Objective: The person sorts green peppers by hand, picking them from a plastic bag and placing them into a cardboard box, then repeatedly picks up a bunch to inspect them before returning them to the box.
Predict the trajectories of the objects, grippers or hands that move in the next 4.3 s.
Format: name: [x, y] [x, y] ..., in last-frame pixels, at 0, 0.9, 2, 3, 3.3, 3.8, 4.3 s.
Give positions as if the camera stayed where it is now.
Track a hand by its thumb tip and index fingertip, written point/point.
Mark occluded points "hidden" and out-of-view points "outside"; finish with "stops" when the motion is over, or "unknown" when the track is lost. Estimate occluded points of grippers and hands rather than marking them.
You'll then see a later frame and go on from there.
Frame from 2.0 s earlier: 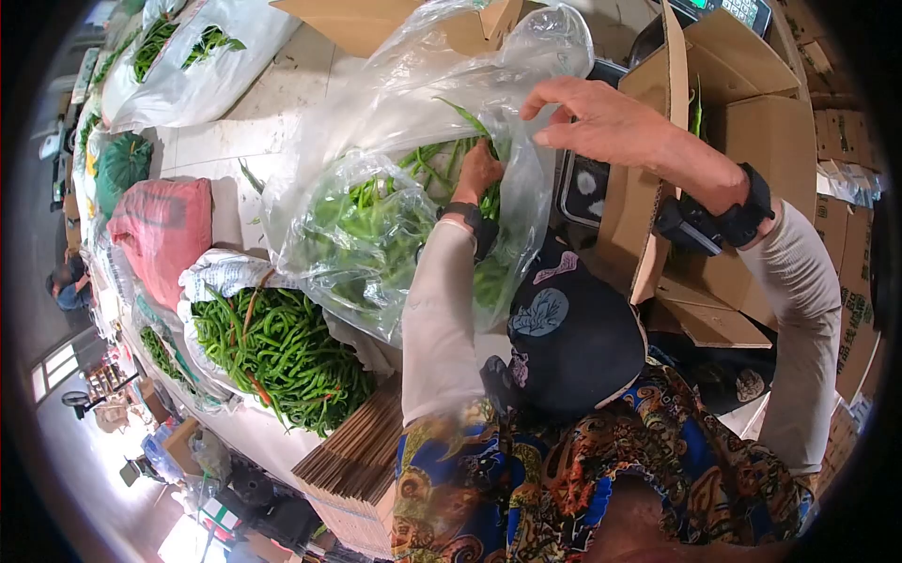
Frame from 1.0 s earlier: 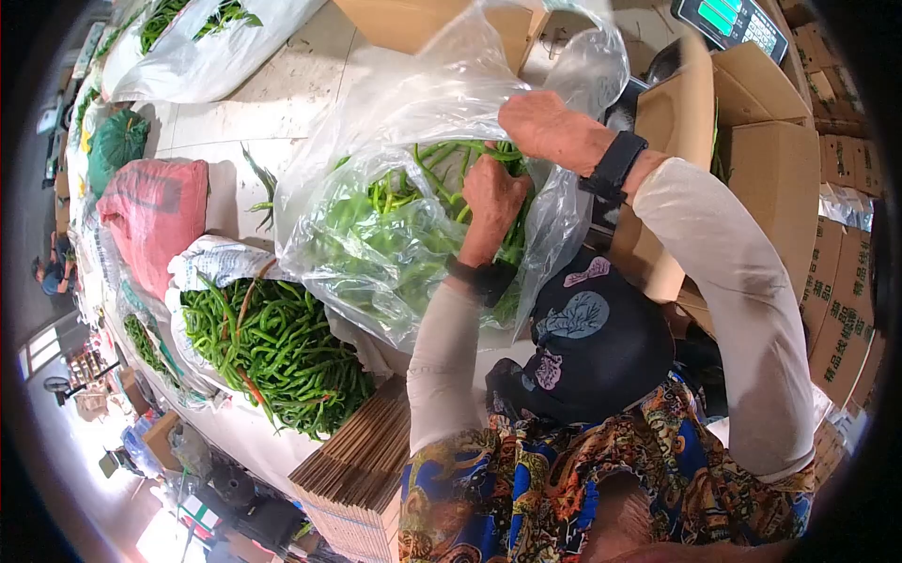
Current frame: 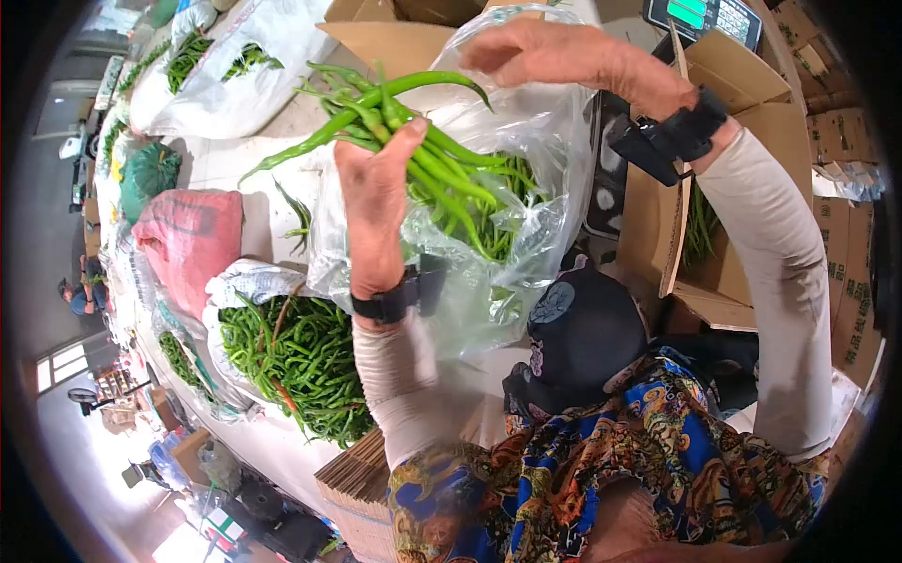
bunch of long green peppers: [409, 141] [865, 249] [817, 352] [807, 355] [832, 364] [853, 353] [847, 308]

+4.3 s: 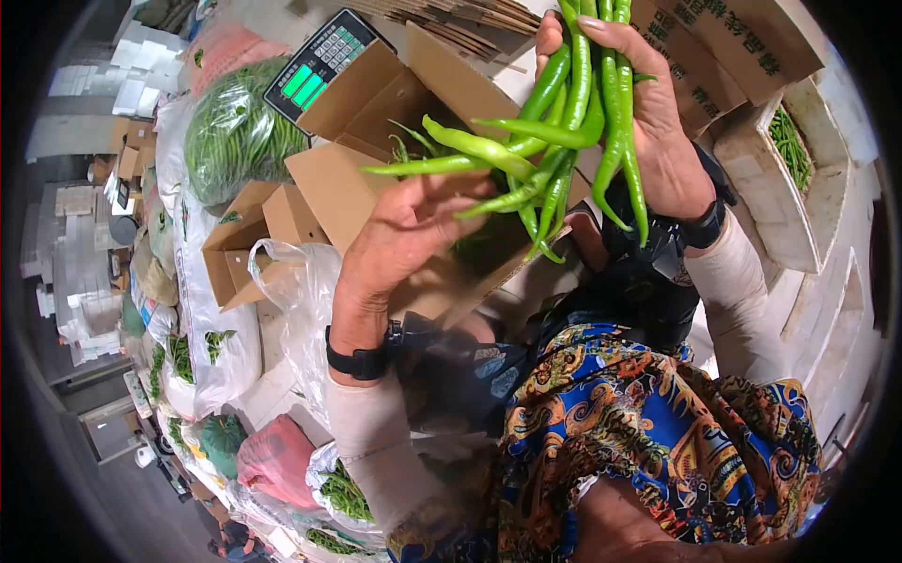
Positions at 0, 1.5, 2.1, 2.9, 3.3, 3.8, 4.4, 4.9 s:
bunch of long green peppers: [581, 106] [613, 71] [605, 85] [584, 170] [622, 142] [607, 144] [662, 171] [631, 166]
single green pepper: hidden hidden [544, 108] [644, 45] [797, 112] hidden hidden hidden
left hand: [471, 207]/[476, 171] [390, 187]/[367, 155] [452, 178]/[443, 150] unknown
right hand: [595, 22]/[556, 22] [635, 19]/[598, 2] [623, 50]/[585, 11] [570, 150]/[558, 146] [625, 122]/[600, 99] [623, 106]/[596, 85] [694, 118]/[642, 72] [668, 110]/[620, 78]

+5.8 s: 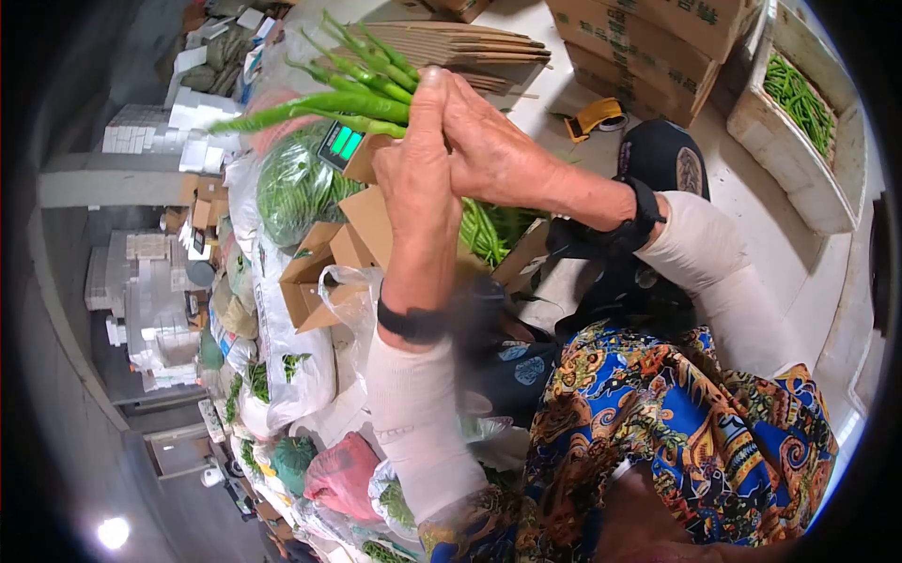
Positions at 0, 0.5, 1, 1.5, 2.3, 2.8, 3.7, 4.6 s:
bunch of long green peppers: [395, 101] [392, 199] [401, 190] [399, 195] [464, 131] [441, 141] [479, 126] [462, 135]
few green peppers: hidden hidden hidden [330, 183] [428, 197] hidden hidden hidden
single green pepper: hidden hidden hidden hidden hidden [420, 179] [436, 191] hidden
left hand: [446, 78]/[433, 77] [338, 170]/[353, 155] [371, 152]/[374, 132] [344, 162]/[340, 144] [439, 194]/[439, 197] [403, 160]/[409, 156] [427, 185]/[430, 164] [414, 169]/[413, 167]
right hand: [423, 149]/[420, 93] [450, 106]/[435, 107] [425, 222]/[416, 220] [417, 242]/[402, 226] [434, 108]/[438, 113] [444, 175]/[427, 160] [461, 129]/[463, 126] [454, 149]/[452, 150]

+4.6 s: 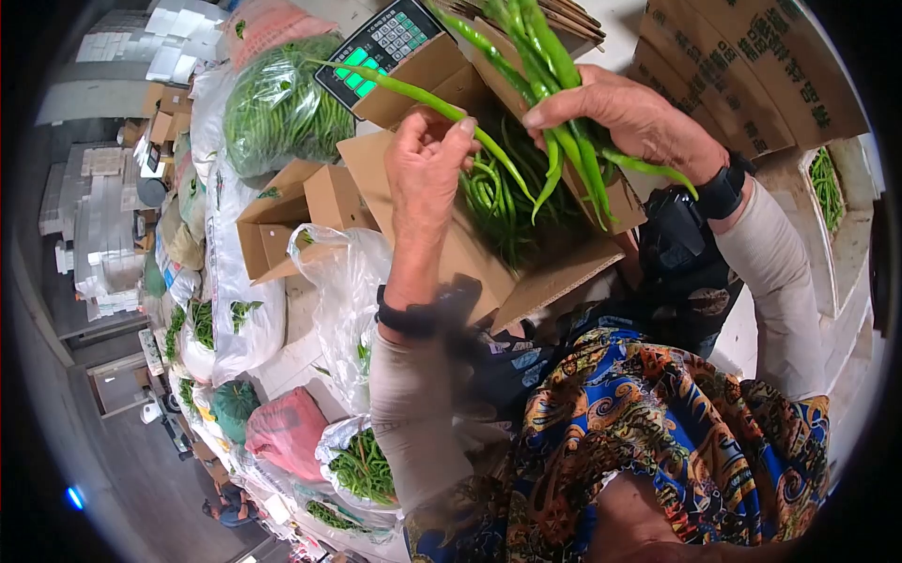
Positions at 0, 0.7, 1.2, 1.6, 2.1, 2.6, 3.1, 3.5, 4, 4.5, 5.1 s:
bunch of long green peppers: [557, 106] [547, 131] [577, 112] [554, 119] [541, 126] [567, 121] [608, 100] [602, 103] [561, 84] [537, 103] [609, 96]
single green pepper: hidden [487, 111] [510, 155] hidden hidden hidden hidden hidden hidden hidden hidden
pair of green peppers: hidden hidden hidden hidden [525, 156] [461, 142] [420, 132] [519, 175] hidden hidden hidden
few curved green peppers: hidden hidden hidden hidden hidden hidden hidden hidden hidden [506, 132] [448, 133]
left hand: [468, 122]/[463, 118] [492, 116]/[488, 116] [494, 150]/[496, 125] [532, 134]/[511, 110] [529, 150]/[514, 133] [468, 141]/[474, 114] [438, 133]/[439, 114] [487, 160]/[520, 142] [555, 127]/[535, 107] [525, 136]/[522, 122] [450, 126]/[454, 109]
right hand: [546, 120]/[533, 117] [588, 177]/[558, 158] [541, 98]/[538, 100] [529, 109]/[521, 117] [521, 140]/[510, 132] [529, 110]/[524, 111] [577, 64]/[571, 76] [573, 61]/[561, 70] [539, 78]/[532, 85] [515, 112]/[506, 115] [570, 50]/[552, 54]

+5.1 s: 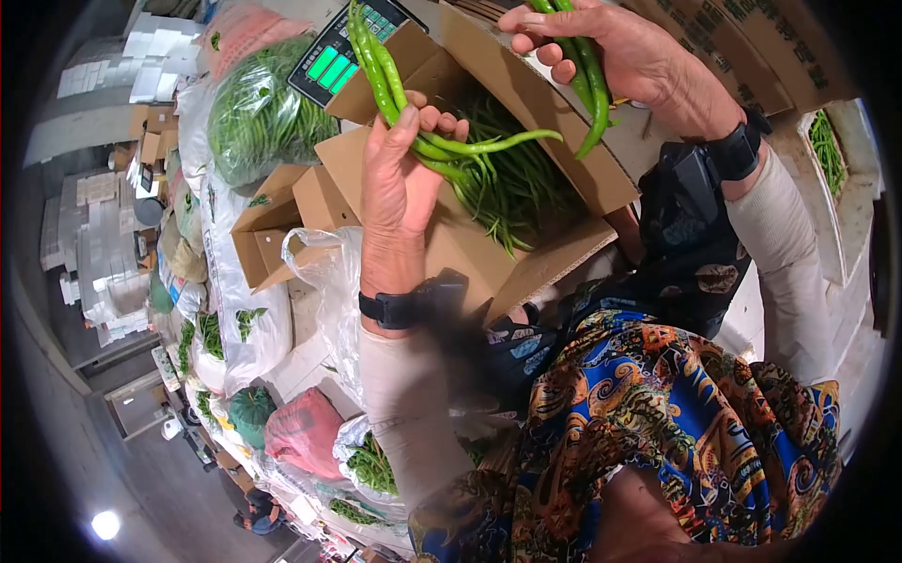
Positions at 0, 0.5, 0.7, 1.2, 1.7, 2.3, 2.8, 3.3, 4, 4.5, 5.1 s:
clear plastic bag of green peppers: [334, 303] [334, 303] [334, 303] [334, 303] [334, 303] [334, 303] [334, 303] [334, 303] [334, 303] [318, 384] [298, 396]
bunch of long green peppers: [581, 63] [608, 66] [615, 84] [569, 107] [484, 65] [485, 95] [465, 107] hidden hidden hidden hidden
few curved green peppers: [406, 124] [450, 140] [458, 170] [464, 173] hidden hidden hidden hidden hidden hidden hidden
single green pepper: hidden hidden hidden hidden hidden [458, 121] [425, 136] [468, 165] [411, 227] hidden hidden
left hand: [413, 115]/[418, 96] [423, 154]/[440, 130] [433, 170]/[448, 158] [427, 120]/[429, 87] [521, 127]/[489, 101] [481, 149]/[485, 119] [472, 142]/[470, 105] [440, 164]/[456, 147] [375, 301]/[348, 285] [410, 298]/[412, 273] [424, 316]/[419, 314]
right hand: [532, 18]/[514, 25] outside outside [507, 46]/[484, 54] [468, 70]/[449, 73] [474, 95]/[460, 102] [474, 141]/[439, 131] [516, 119]/[495, 104] [459, 208]/[455, 193] [358, 295]/[329, 253] [320, 306]/[326, 302]

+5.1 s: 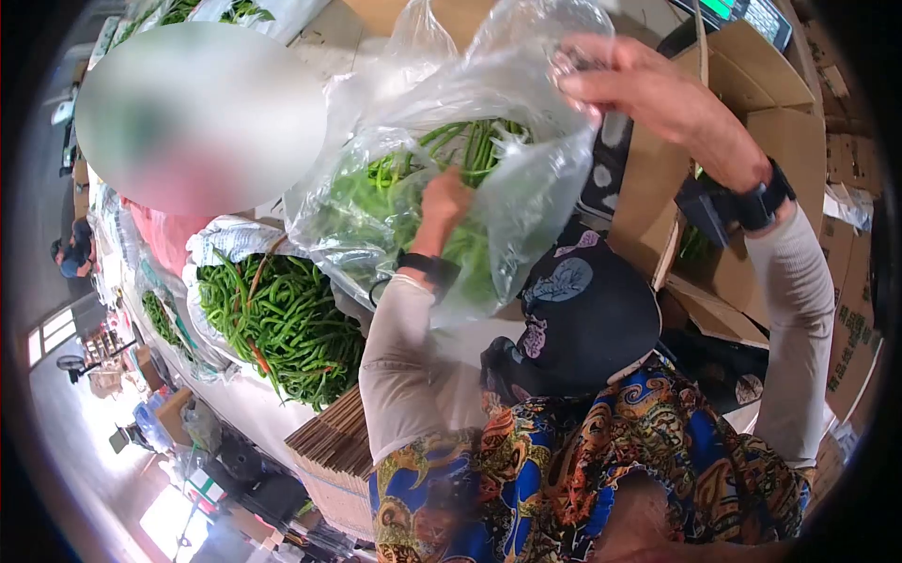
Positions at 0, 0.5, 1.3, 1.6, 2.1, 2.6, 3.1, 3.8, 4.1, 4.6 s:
clear plastic bag of green peppers: [430, 197] [407, 152] [416, 117] [413, 105] [418, 167] [421, 161] [420, 185] [442, 209] stops
bunch of long green peppers: hidden [497, 143] [499, 137] [478, 134] [471, 134] [470, 118] [425, 97] [368, 131] [321, 127] [721, 164]
left hand: [468, 191]/[458, 181] [509, 142]/[473, 116] [523, 163]/[508, 135] [518, 163]/[513, 133] [498, 178]/[490, 154] [490, 165]/[493, 144] [493, 166]/[489, 153] [378, 120]/[364, 107] [281, 86]/[270, 82] [740, 377]/[778, 381]
right hand: [567, 86]/[561, 90] [609, 111]/[590, 101] [609, 114]/[582, 89] [604, 101]/[566, 79] [590, 77]/[595, 77] [569, 107]/[559, 67] [513, 87]/[512, 78] [537, 81]/[525, 38] [571, 148]/[524, 186] unknown

